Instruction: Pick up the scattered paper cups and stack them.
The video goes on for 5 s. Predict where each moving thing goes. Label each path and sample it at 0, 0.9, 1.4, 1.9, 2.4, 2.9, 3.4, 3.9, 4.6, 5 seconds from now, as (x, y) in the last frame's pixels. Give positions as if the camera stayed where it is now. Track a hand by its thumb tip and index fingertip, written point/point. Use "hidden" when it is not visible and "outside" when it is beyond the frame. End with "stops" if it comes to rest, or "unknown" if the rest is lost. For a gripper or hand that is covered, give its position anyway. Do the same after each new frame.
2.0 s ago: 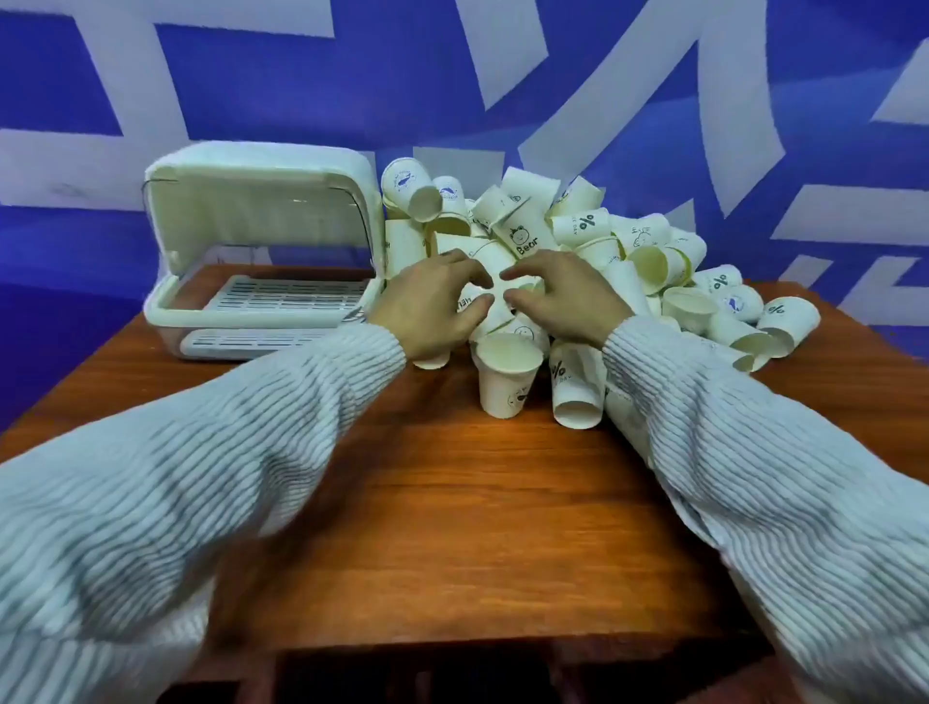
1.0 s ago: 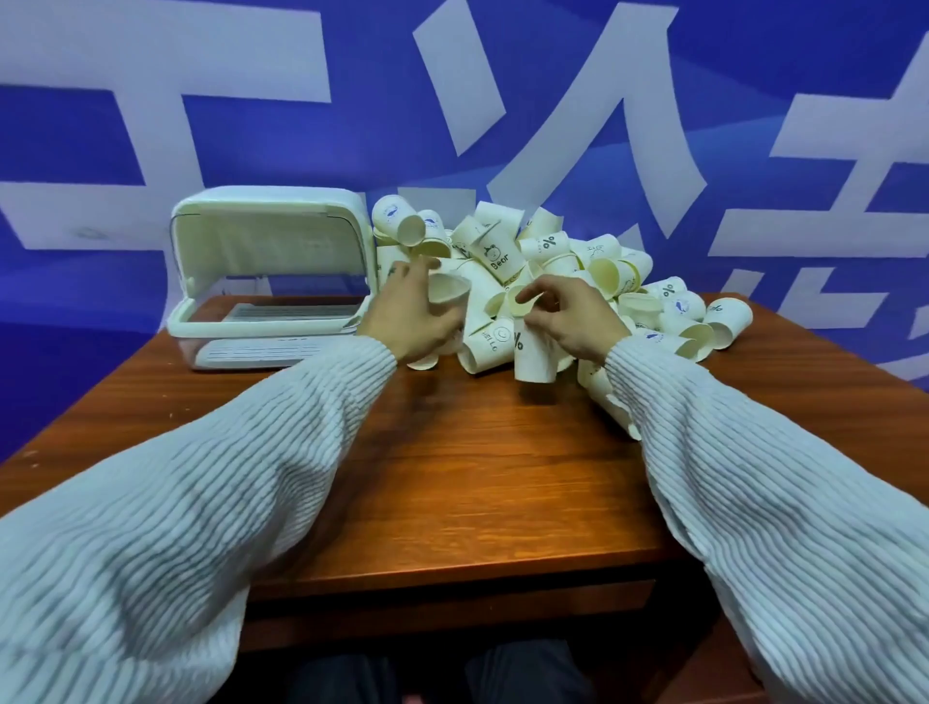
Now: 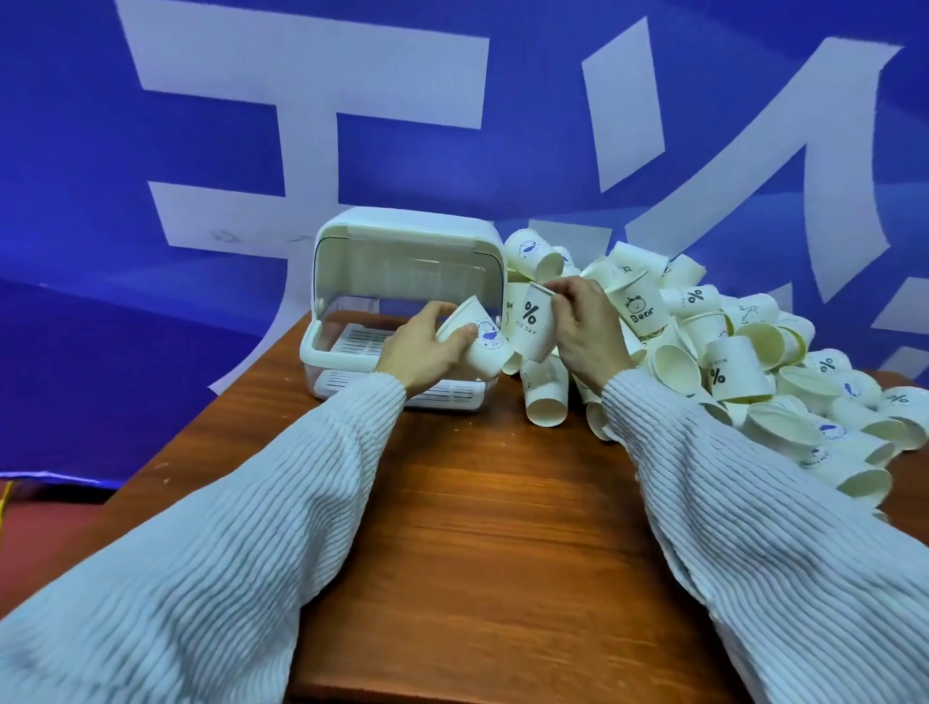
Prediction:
paper cup with blue logo: (476, 337) (432, 292) (488, 316) (484, 331) (479, 346) (479, 346) (479, 346) (479, 346) hidden hidden
paper cup with percent sign: (534, 322) (470, 355) (482, 362) (482, 362) (482, 362) (482, 362) hidden hidden hidden hidden
white paper cup: (544, 389) (544, 389) (544, 389) (544, 389) (552, 426) (537, 422) (547, 370) (432, 275) (475, 279) (478, 331)
HELLO smiley paper cup: (601, 418) (601, 418) (601, 418) (601, 418) (623, 427) (626, 429) (649, 358) (480, 309) (476, 333) hidden
HELLO smiley paper cup: (600, 375) (600, 375) (600, 375) (600, 375) (600, 375) (600, 375) (600, 375) (600, 375) (600, 375) (559, 407)
left hand: (478, 325)/(461, 315) (447, 297)/(416, 256) (501, 322)/(474, 283) (536, 328)/(511, 312) (567, 378)/(548, 368) (561, 366)/(568, 363) (544, 348)/(548, 316) (420, 261)/(416, 238) (467, 277)/(477, 258) (492, 343)/(487, 343)
right hand: (558, 299)/(545, 293) (483, 335)/(474, 324) (558, 343)/(546, 336) (611, 361)/(606, 365) (624, 409)/(646, 370) (627, 405)/(630, 400) (673, 344)/(670, 353) (503, 305)/(493, 316) (560, 325)/(539, 314) (596, 398)/(550, 383)

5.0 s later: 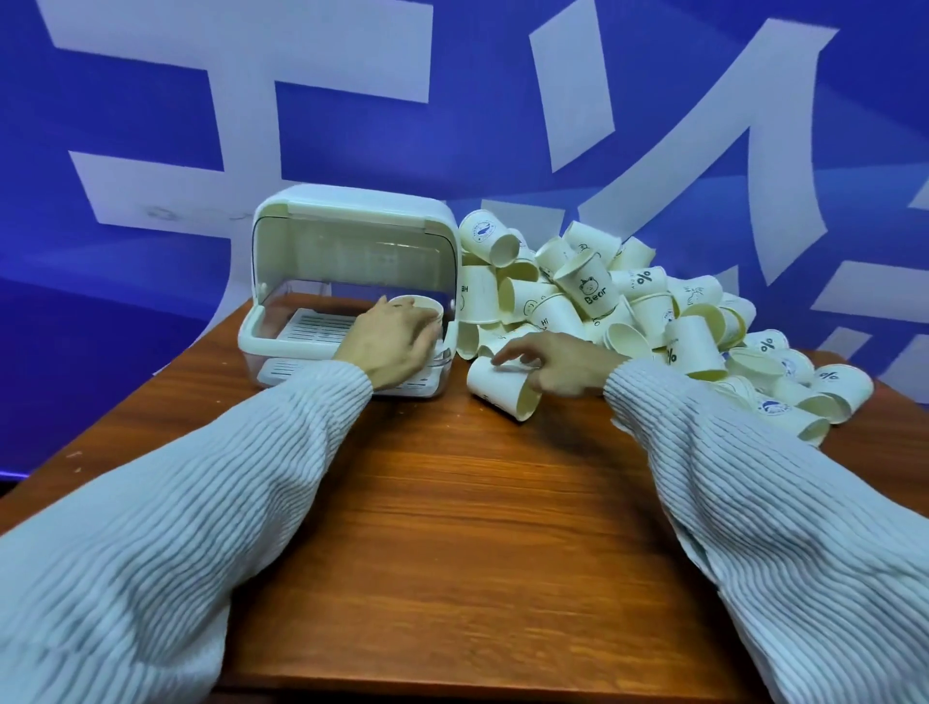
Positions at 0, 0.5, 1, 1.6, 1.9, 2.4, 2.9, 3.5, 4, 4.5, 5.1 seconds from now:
HELLO smiley paper cup: (504, 388) (504, 357) (476, 365) (449, 355) (404, 328) (340, 304) (381, 247) (420, 303) (420, 303) hidden hidden
Bear print paper cup: (588, 284) (588, 284) (570, 285) (538, 332) (453, 264) (406, 306) (414, 303) hidden hidden hidden hidden
white paper cup: hidden hidden (489, 376) (489, 376) (489, 376) (489, 376) (489, 376) (489, 376) (508, 383) (405, 254) (327, 265)
white paper cup: hidden hidden hidden hidden hidden hidden hidden (552, 401) (565, 411) (491, 278) (415, 289)
left hand: (434, 323)/(433, 324) (505, 401)/(502, 304) (489, 394)/(461, 308) (482, 364)/(424, 292) (421, 331)/(369, 281) (361, 301)/(312, 270) (409, 256)/(362, 223) (448, 302)/(405, 287) (489, 399)/(522, 344) (436, 273)/(381, 229) (361, 283)/(301, 241)
right hand: (540, 378)/(496, 364) (510, 340)/(512, 360) (553, 344)/(533, 309) (533, 308)/(541, 308) (481, 275)/(482, 273) (422, 310)/(409, 307) (449, 289)/(436, 268) (525, 325)/(508, 317) (553, 394)/(556, 383) (522, 255)/(525, 266) (451, 276)/(443, 275)

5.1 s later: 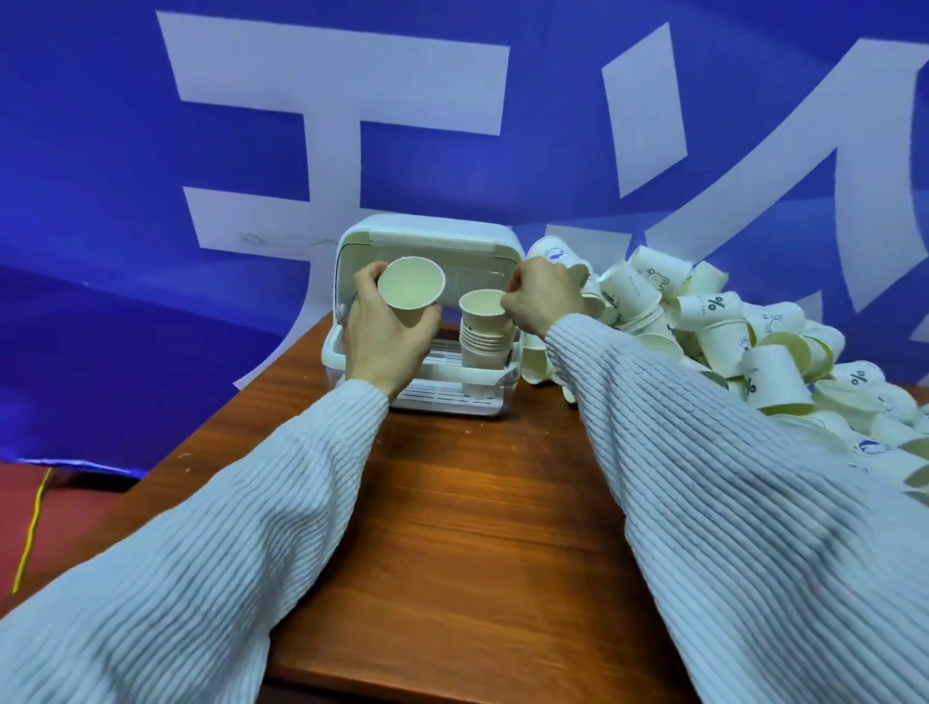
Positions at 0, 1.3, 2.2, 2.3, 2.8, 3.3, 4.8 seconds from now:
white paper cup: (411, 290) (488, 317) (488, 317) (488, 317) (488, 317) (488, 317) hidden
HELLO smiley paper cup: (536, 360) (595, 381) (519, 353) (512, 350) (518, 349) (431, 312) (450, 310)
HELLO smiley paper cup: (560, 366) (560, 366) (560, 366) (560, 366) (563, 370) (541, 275) (496, 311)
left hand: (440, 307)/(386, 267) (510, 305)/(476, 300) (542, 376)/(481, 310) (536, 373)/(475, 308) (540, 374)/(480, 305) (465, 325)/(389, 282) (475, 326)/(410, 274)
right hand: (521, 300)/(512, 299) (585, 361)/(586, 354) (552, 325)/(546, 284) (542, 328)/(536, 294) (562, 373)/(576, 327) (547, 289)/(573, 225) (484, 344)/(500, 310)

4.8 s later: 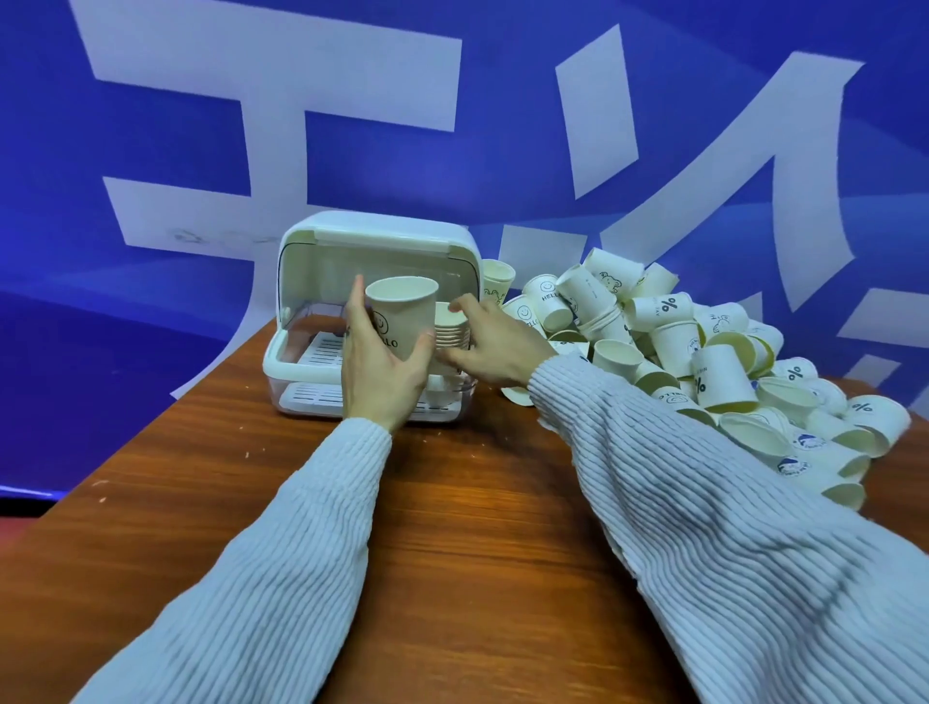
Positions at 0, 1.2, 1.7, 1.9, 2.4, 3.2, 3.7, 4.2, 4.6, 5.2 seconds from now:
HELLO smiley paper cup: (402, 315) (456, 313) (445, 311) (445, 311) (445, 311) hidden hidden hidden hidden hidden
white paper cup: (520, 392) (539, 384) (467, 357) (438, 351) (392, 325) (396, 301) (451, 299) (453, 307) stops
paper cup with blue logo: hidden hidden hidden hidden (476, 254) (449, 308) hidden hidden hidden hidden
nested pair of paper cups: hidden hidden (552, 382) (552, 382) (552, 382) (552, 382) (552, 382) (556, 378) (556, 390) (553, 432)
left hand: (430, 331)/(359, 276) (472, 329)/(448, 299) (490, 378)/(440, 301) (458, 349)/(408, 300) (418, 329)/(352, 287) (425, 302)/(365, 266) (470, 301)/(435, 270) (465, 320)/(453, 286) (531, 431)/(538, 362) (575, 438)/(537, 372)
right hand: (440, 349)/(457, 313) (549, 359)/(537, 353) (521, 325)/(513, 326) (509, 358)/(498, 334) (506, 270)/(498, 266) (447, 317)/(448, 261) (515, 315)/(512, 288) (568, 397)/(548, 381) (549, 369)/(554, 356) (643, 426)/(611, 405)

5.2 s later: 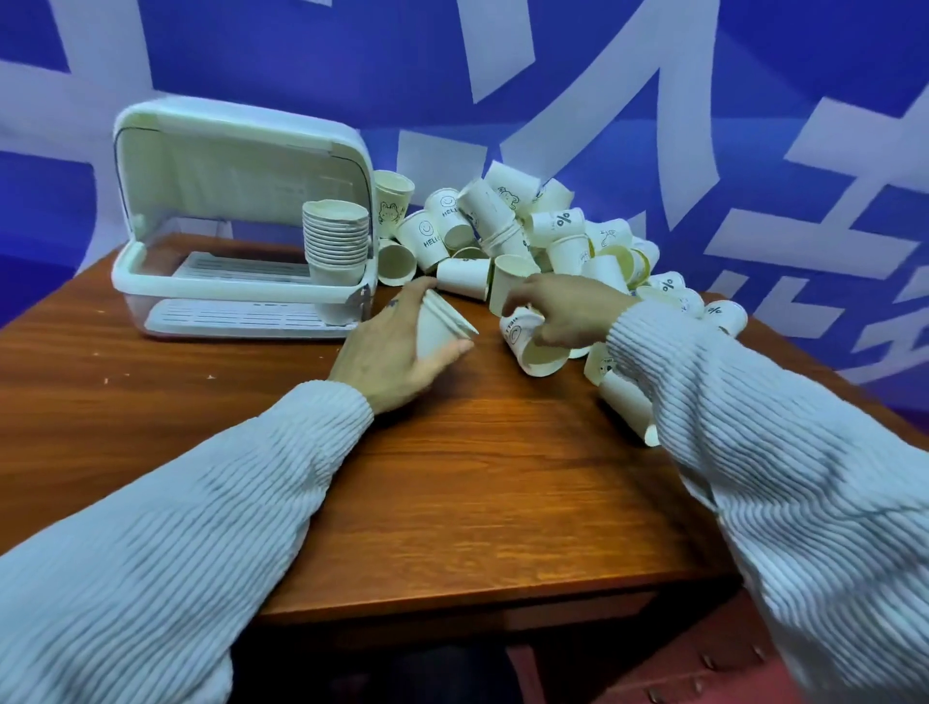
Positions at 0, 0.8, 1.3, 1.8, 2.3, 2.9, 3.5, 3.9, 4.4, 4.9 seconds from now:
nested pair of paper cups: (440, 327) (278, 213) (281, 216) (249, 210) (274, 106) (339, 198) (321, 183) (321, 183) (321, 183) hidden
HELLO smiley paper cup: (533, 341) (436, 246) (471, 284) (471, 284) (471, 284) (471, 284) (456, 271) (410, 297) (393, 269) (258, 205)
white paper cup: hidden hidden (429, 159) (333, 196) (343, 204) hidden hidden hidden hidden hidden
HELLO smiley paper cup: (512, 283) (512, 283) (512, 283) (512, 283) (512, 283) (512, 283) (512, 283) (494, 271) (474, 258) (313, 124)
left hand: (467, 338)/(431, 278) (312, 208)/(255, 182) (321, 221)/(261, 191) (287, 216)/(223, 193) (314, 124)/(237, 83) (372, 223)/(322, 188) (386, 228)/(371, 185) (430, 315)/(390, 249) (417, 282)/(363, 211) (298, 207)/(195, 149)
right hand: (534, 329)/(506, 312) (483, 232)/(477, 228) (471, 137)/(473, 153) (371, 194)/(364, 192) (374, 163)/(380, 187) (444, 216)/(439, 224) (473, 253)/(466, 245) (452, 261)/(447, 262) (490, 251)/(484, 249) (349, 144)/(340, 139)

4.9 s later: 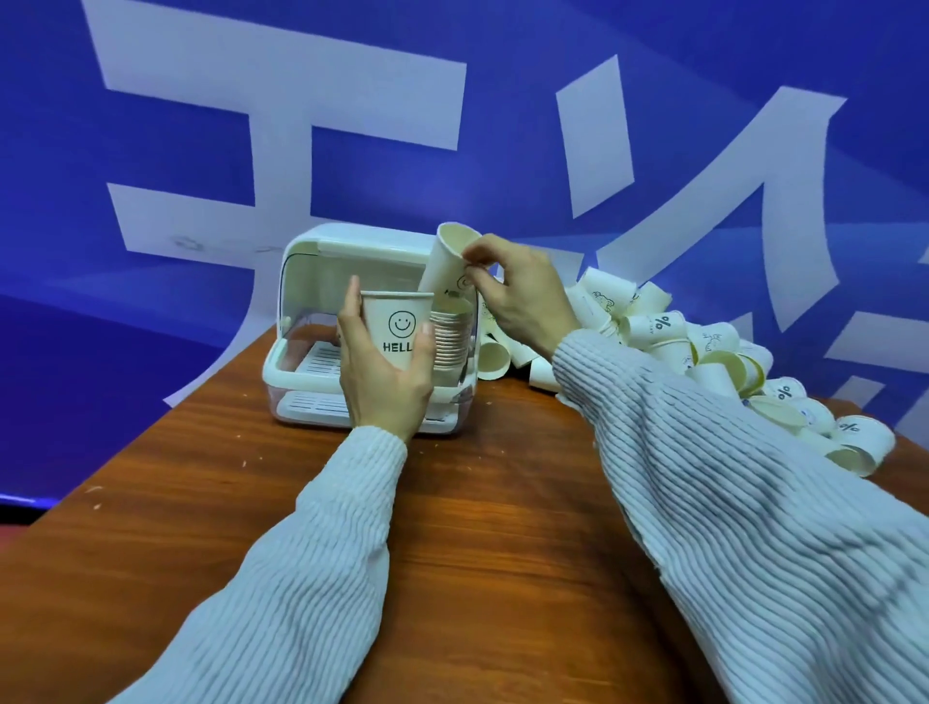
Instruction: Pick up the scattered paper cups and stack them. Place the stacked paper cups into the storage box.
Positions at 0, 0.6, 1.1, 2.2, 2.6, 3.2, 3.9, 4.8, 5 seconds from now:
HELLO smiley paper cup: (396, 327) (384, 325) (444, 254) (446, 300) hidden hidden hidden hidden hidden
HELLO smiley paper cup: (451, 263) (437, 302) hidden hidden hidden hidden hidden hidden hidden
stack of paper cups: (450, 341) (450, 341) (450, 343) (449, 324) (446, 324) (436, 318) (463, 314) (477, 333) (477, 333)
left hand: (425, 324)/(350, 278) (403, 317)/(348, 283) (459, 265)/(415, 227) (432, 306)/(430, 284) (458, 351)/(432, 289) (452, 321)/(399, 274) (468, 315)/(431, 271) (744, 506)/(754, 489) (745, 575)/(760, 532)
right hand: (470, 268)/(462, 263) (437, 330)/(435, 316) (433, 325)/(454, 315) (424, 340)/(446, 316) (429, 367)/(472, 304) (454, 357)/(484, 324) (481, 356)/(504, 331) (765, 444)/(737, 434) (743, 473)/(781, 490)

